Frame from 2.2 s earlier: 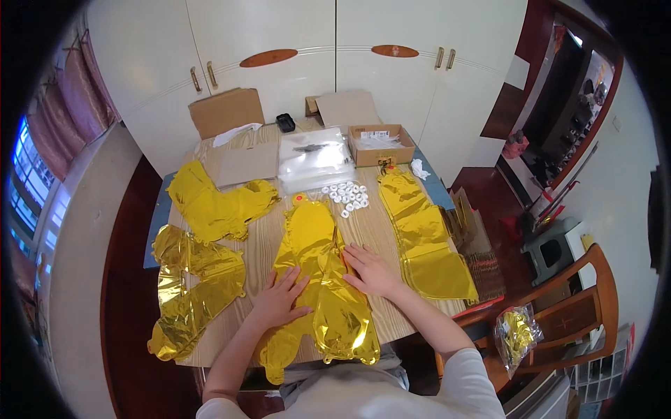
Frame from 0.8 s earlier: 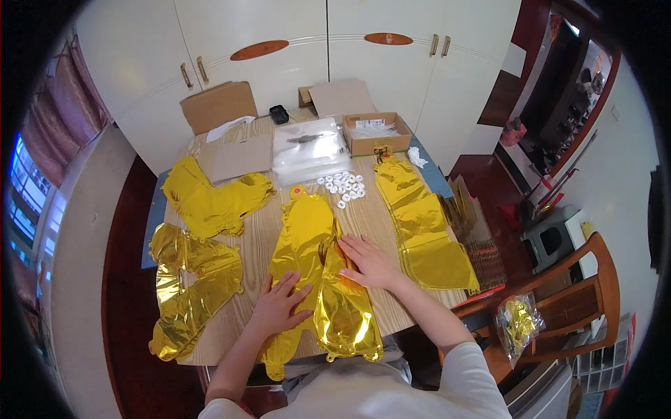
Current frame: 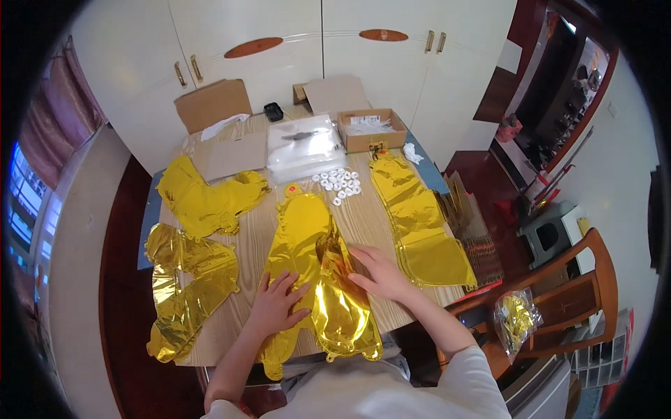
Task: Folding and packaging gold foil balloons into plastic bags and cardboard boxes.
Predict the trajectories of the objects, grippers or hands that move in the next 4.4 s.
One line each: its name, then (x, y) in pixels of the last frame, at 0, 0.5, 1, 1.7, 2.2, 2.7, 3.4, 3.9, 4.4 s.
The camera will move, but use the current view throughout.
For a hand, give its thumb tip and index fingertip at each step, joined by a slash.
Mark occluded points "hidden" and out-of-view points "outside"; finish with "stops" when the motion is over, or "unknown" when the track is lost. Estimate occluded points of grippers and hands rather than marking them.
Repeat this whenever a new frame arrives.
left hand: (308, 311)/(307, 285) (307, 312)/(307, 285) (307, 312)/(307, 285) (306, 310)/(307, 284) (308, 310)/(308, 283) (351, 342)/(348, 310) unknown
right hand: (353, 275)/(353, 248) (378, 345)/(374, 354) (383, 346)/(378, 354) (339, 278)/(342, 248) (336, 286)/(330, 252) (335, 290)/(326, 254) (326, 240)/(326, 213) (345, 289)/(338, 255) (348, 305)/(335, 264)

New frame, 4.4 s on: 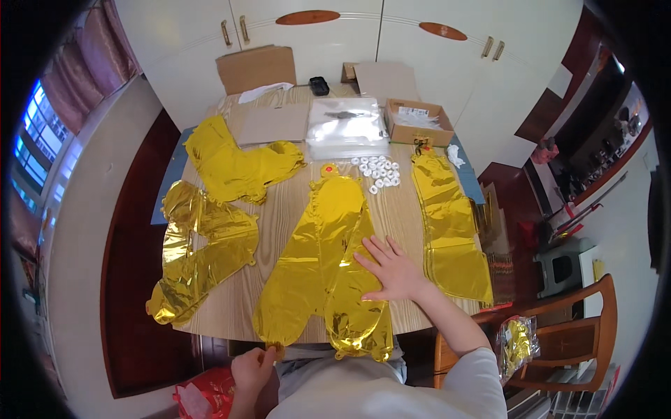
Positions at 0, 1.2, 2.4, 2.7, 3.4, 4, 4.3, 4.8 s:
gold foil balloon stack: (329, 264) (345, 262) stops
left hand: (272, 354)/(264, 356) (369, 326)/(363, 321) (330, 271)/(318, 232) (332, 272)/(322, 233) (323, 257)/(308, 211) unknown
right hand: (363, 298)/(359, 253) (371, 286)/(365, 248) (378, 293)/(366, 287) (377, 291)/(365, 287) (378, 292)/(366, 286) (346, 299)/(332, 280) (338, 312)/(321, 297) (364, 269)/(354, 251)

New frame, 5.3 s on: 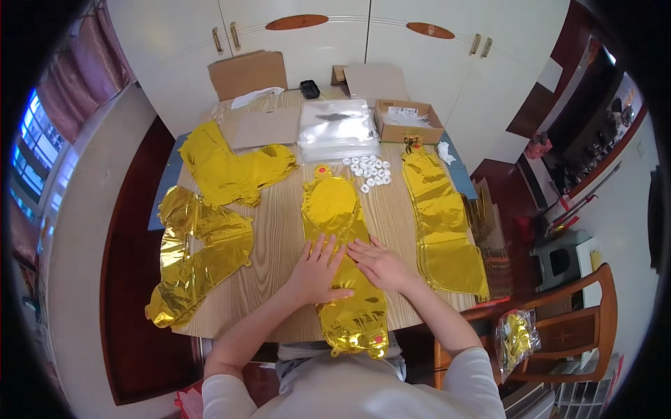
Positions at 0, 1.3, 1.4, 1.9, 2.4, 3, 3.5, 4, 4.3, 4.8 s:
left hand: (351, 294)/(340, 245) (327, 322)/(327, 268) (324, 314)/(322, 266) (324, 292)/(318, 247) (324, 297)/(320, 248) (320, 273)/(308, 217) (321, 263)/(312, 211) (339, 293)/(339, 241) (339, 291)/(340, 240) (334, 276)/(341, 240)
right hand: (360, 266)/(350, 251) (355, 295)/(351, 250) unknown

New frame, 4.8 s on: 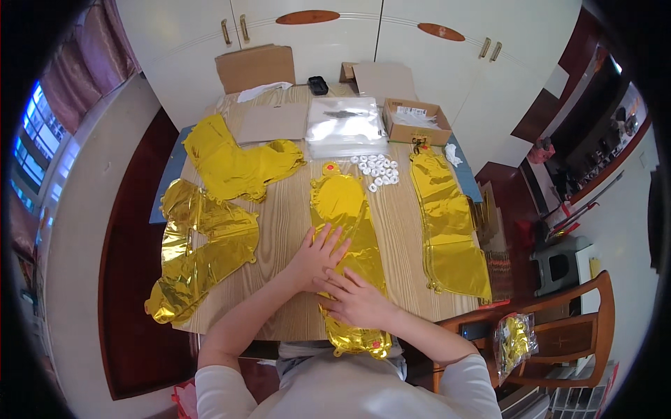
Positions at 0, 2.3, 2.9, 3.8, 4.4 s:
left hand: (338, 275)/(347, 239) (317, 235)/(299, 203) (318, 234)/(300, 203) (318, 234)/(299, 203) (326, 252)/(312, 217)
right hand: (332, 316)/(321, 300) (387, 341)/(382, 338) (389, 342)/(385, 342) (388, 346)/(384, 341) (364, 283)/(352, 267)

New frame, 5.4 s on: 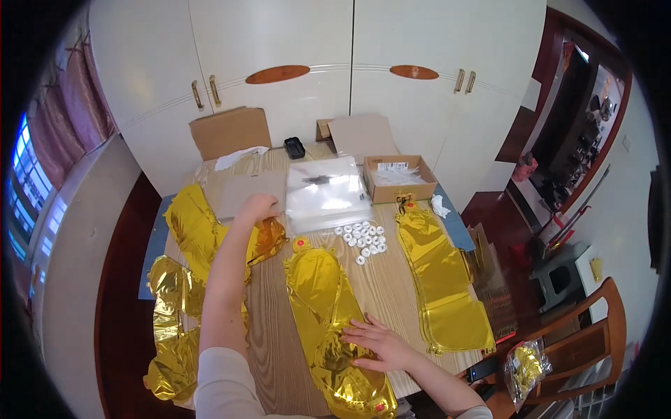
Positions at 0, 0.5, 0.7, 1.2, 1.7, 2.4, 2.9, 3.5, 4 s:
gold foil balloon stack: (333, 325) (335, 328) (332, 333) (350, 381) (350, 381) (350, 381) (350, 381) (347, 390) (349, 403)
cardboard backing sheet with hang slot: (253, 193) (247, 185) (232, 173) (314, 320) (331, 315) (327, 319) (332, 320) (333, 332) (337, 349)
left hand: (278, 214)/(274, 206) (258, 184)/(255, 186) (233, 173)/(231, 172) (344, 362)/(350, 356) (310, 343)/(318, 325) (313, 350)/(322, 333) (315, 350)/(325, 337) (315, 358)/(326, 346) (316, 374)/(328, 362)
right hand: (354, 363)/(346, 337) (355, 363)/(347, 339) (355, 359)/(347, 335) (342, 311)/(337, 294) (364, 310)/(363, 291) (357, 336)/(348, 328) (399, 407)/(370, 377) (388, 412)/(375, 408) (397, 414)/(375, 391)

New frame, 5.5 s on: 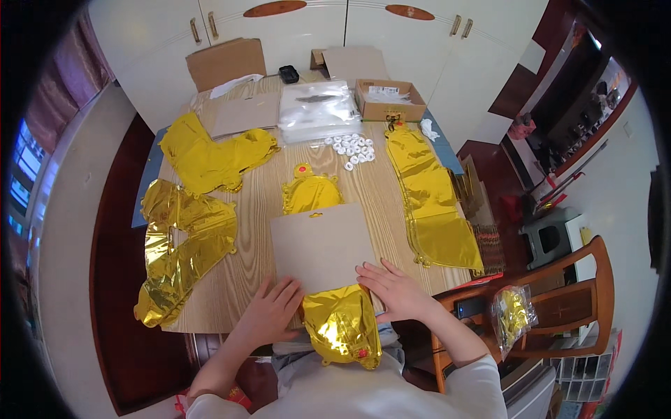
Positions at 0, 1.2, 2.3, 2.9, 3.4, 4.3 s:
gold foil balloon stack: (338, 304) (339, 303) (322, 242) stops
left hand: (296, 332)/(299, 291) (297, 313)/(304, 291) (302, 280)/(294, 281) (301, 271)/(294, 271) (354, 313)/(341, 287) (347, 317)/(344, 278)
right hand: (372, 318)/(363, 278) (367, 284)/(363, 277) (357, 271)/(365, 265) (354, 264)/(362, 256) (352, 260)/(353, 239) (353, 279)/(362, 239)

